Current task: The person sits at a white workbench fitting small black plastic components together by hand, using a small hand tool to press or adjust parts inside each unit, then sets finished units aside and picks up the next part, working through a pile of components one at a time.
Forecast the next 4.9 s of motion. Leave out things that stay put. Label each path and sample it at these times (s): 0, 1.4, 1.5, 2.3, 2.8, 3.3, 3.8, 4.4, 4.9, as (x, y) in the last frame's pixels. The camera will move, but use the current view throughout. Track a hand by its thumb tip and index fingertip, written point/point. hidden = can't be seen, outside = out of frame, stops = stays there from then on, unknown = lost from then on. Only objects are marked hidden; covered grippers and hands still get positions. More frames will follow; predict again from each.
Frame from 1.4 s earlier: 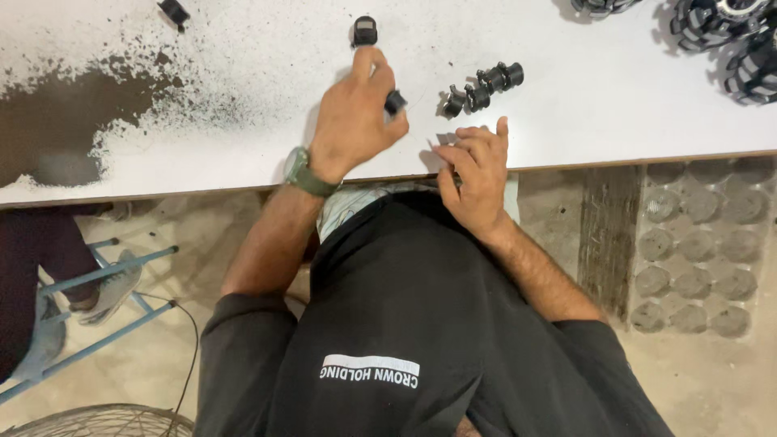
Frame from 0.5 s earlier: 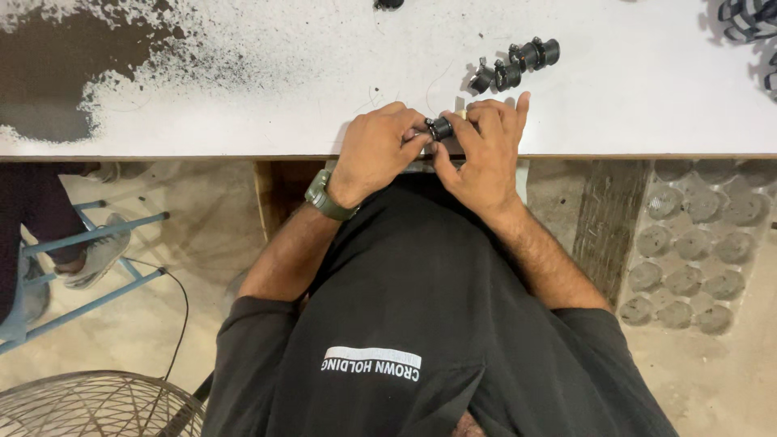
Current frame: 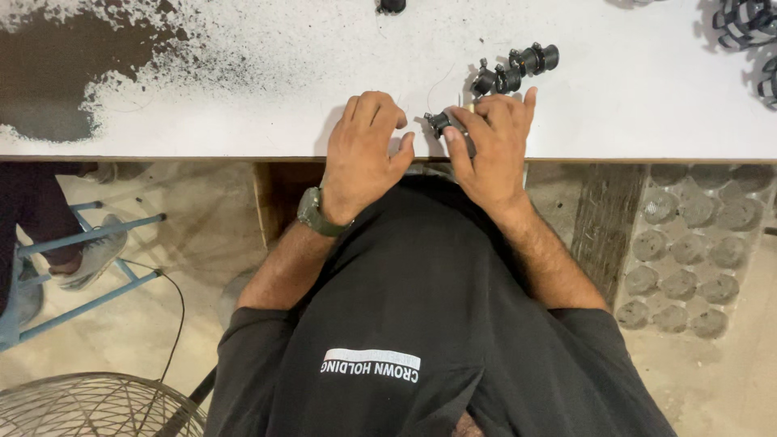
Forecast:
small blade with taped handle: (466, 104) (466, 95) (465, 96) (453, 154) (452, 155) (446, 160) (448, 154) (454, 107) (444, 116)
small black plastic bobbin: (439, 124) (443, 117) (441, 118) (443, 124) (443, 123) (438, 122) (436, 120) (434, 125) (429, 136)
left hand: (408, 138)/(400, 126) (428, 131)/(425, 131) (426, 134)/(421, 133) (425, 138)/(426, 127) (431, 138)/(430, 133) (422, 134)/(423, 129) (421, 132)/(424, 120) (410, 132)/(410, 122) (412, 147)/(415, 135)
right hand: (449, 131)/(453, 113) (453, 107)/(457, 111) (452, 108)/(456, 111) (448, 152)/(451, 143) (446, 152)/(451, 143) (444, 152)/(445, 150) (446, 147)/(442, 141) (428, 139)/(444, 116) (425, 151)/(437, 128)

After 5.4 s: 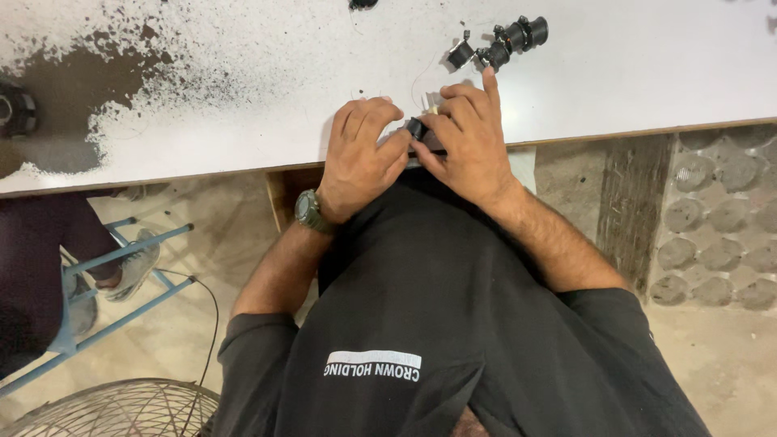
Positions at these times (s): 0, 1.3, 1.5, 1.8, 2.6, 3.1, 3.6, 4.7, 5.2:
small blade with taped handle: (431, 106) (472, 93) (449, 105) (448, 103) (444, 97) (441, 101) (440, 102) (433, 157) (431, 158)
small black plastic bobbin: (415, 129) (463, 72) (463, 72) (453, 69) (434, 73) stops
small black plastic bobbin: (362, 4) (362, 4) outside (390, 95) (422, 121) (417, 126) stops
left hand: (400, 143)/(402, 135) (383, 57)/(359, 24) outside (404, 93)/(399, 83) (394, 145)/(403, 126) (405, 147)/(412, 130) (389, 166)/(385, 150) (399, 145)/(398, 138) (405, 142)/(405, 136)
right hand: (416, 143)/(425, 120) (469, 107)/(468, 99) (458, 122)/(448, 114) (421, 137)/(431, 102) (427, 137)/(437, 113) (425, 143)/(434, 117) (423, 143)/(433, 119) (427, 152)/(426, 141) (424, 153)/(423, 143)

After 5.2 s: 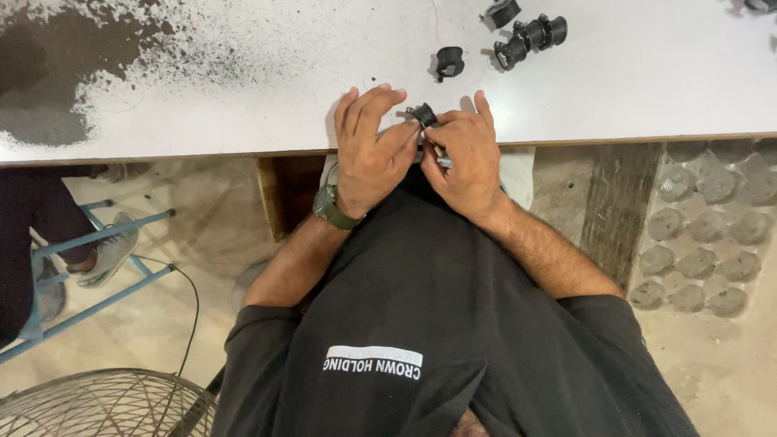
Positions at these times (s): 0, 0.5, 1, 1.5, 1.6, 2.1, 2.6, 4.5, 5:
small blade with taped handle: (437, 149) (438, 148) (438, 149) (449, 95) (447, 95) (440, 95) (436, 98) (571, 66) (501, 54)
left hand: (411, 131)/(412, 125) (406, 128)/(405, 122) (409, 129)/(410, 123) (404, 126)/(398, 97) (401, 124)/(398, 100) (397, 126)/(397, 119) (397, 126)/(392, 120) unknown
right hand: (429, 145)/(430, 133) (432, 139)/(430, 134) (432, 136)/(428, 133) (439, 123)/(438, 110) (427, 127)/(437, 101) (418, 133)/(431, 109) (420, 137)/(428, 113) (565, 74)/(584, 59) (493, 66)/(495, 65)

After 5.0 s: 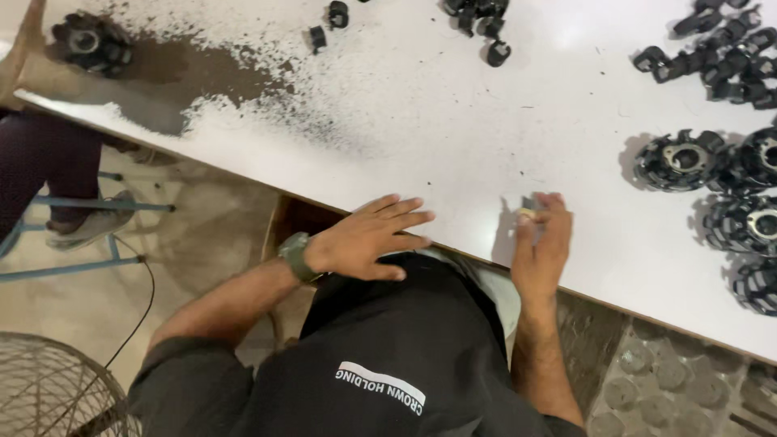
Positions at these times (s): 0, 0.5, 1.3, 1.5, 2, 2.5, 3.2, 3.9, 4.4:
small blade with taped handle: (528, 210) (468, 233) (532, 244) (528, 244) (502, 251) (474, 249) (476, 248) (477, 249) (485, 245)
round black stator core: (91, 42) (94, 43) (354, 148) (374, 155) (470, 227) stops
left hand: (411, 277)/(435, 240) outside/(51, 3) (364, 173)/(365, 99) (388, 190)/(395, 111) (466, 245)/(480, 223) (456, 231)/(458, 221) (457, 232)/(454, 228) (457, 231)/(454, 226) (458, 222)/(459, 205)
right hand: (519, 216)/(521, 216) (465, 238)/(468, 238) (528, 253)/(543, 250) (524, 256)/(545, 250) (496, 258)/(514, 252) (470, 247)/(479, 240) (472, 246)/(477, 239) (473, 246)/(476, 239) (481, 241)/(487, 236)

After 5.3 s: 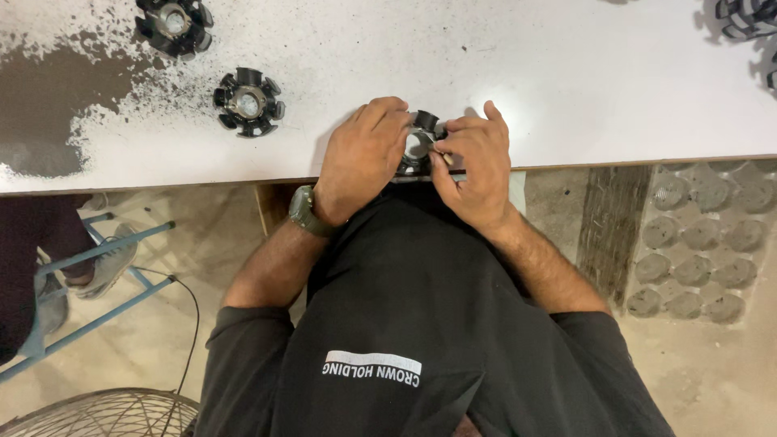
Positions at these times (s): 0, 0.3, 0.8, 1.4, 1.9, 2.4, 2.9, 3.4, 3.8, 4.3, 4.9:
small blade with taped handle: (441, 153) (440, 153) (436, 156) (514, 55) (458, 147) (431, 168) (429, 164) (429, 165) (427, 161) (436, 151) (436, 151)
round black stator core: (416, 144) (417, 145) (415, 147) (488, 35) (527, 17) stops
round black stator core: (248, 103) (248, 103) (248, 103) (248, 103) (396, 146) (399, 146) (399, 148) (397, 146) (398, 145) (400, 147) (399, 153)
left hand: (407, 131)/(410, 117) (405, 135)/(407, 122) (401, 150)/(402, 136) (294, 104)/(197, 50) (416, 174)/(406, 127) (399, 153)/(395, 141) (407, 157)/(403, 145) (398, 149)/(392, 146) (399, 150)/(393, 147) (397, 144)/(390, 125) (385, 151)/(389, 140)
right hand: (437, 150)/(440, 144) (433, 149)/(434, 142) (429, 150)/(429, 144) (503, 71)/(515, 61) (459, 154)/(469, 144) (425, 161)/(428, 154) (424, 159)/(425, 150) (422, 162)/(424, 154) (423, 159)/(422, 150) (429, 146)/(432, 140) (427, 147)/(429, 140)

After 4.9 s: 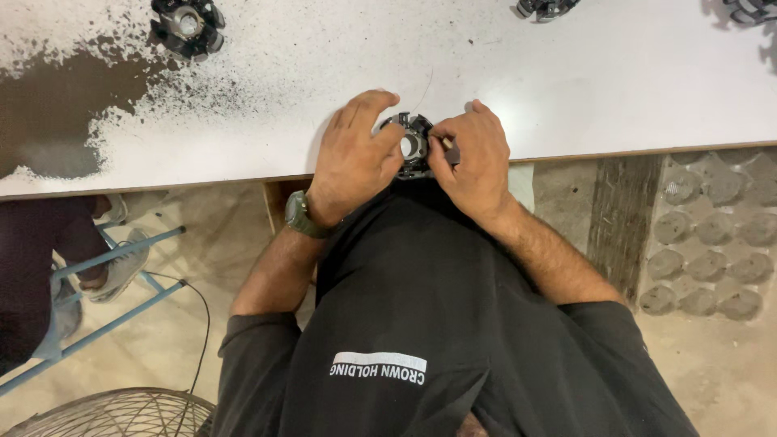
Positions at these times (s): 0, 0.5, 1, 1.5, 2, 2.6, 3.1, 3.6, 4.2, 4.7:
small blade with taped handle: (444, 143) (433, 151) (433, 150) (433, 155) (437, 157) (434, 157) (439, 161) (504, 45) (468, 141) (441, 150)
round black stator core: (408, 146) (411, 147) (412, 146) (413, 147) (414, 145) (414, 145) (416, 145) (499, 39) stops
round black stator core: (187, 24) (187, 24) (187, 24) (187, 24) (187, 24) (187, 24) hidden hidden (369, 106) (406, 136)
right hand: (435, 140)/(438, 133) (431, 153)/(431, 145) (429, 148)/(428, 140) (427, 152)/(429, 144) (430, 153)/(432, 147) (427, 150)/(428, 146) (433, 146)/(430, 145) (504, 63)/(512, 50) (472, 146)/(483, 138) (436, 148)/(438, 138)

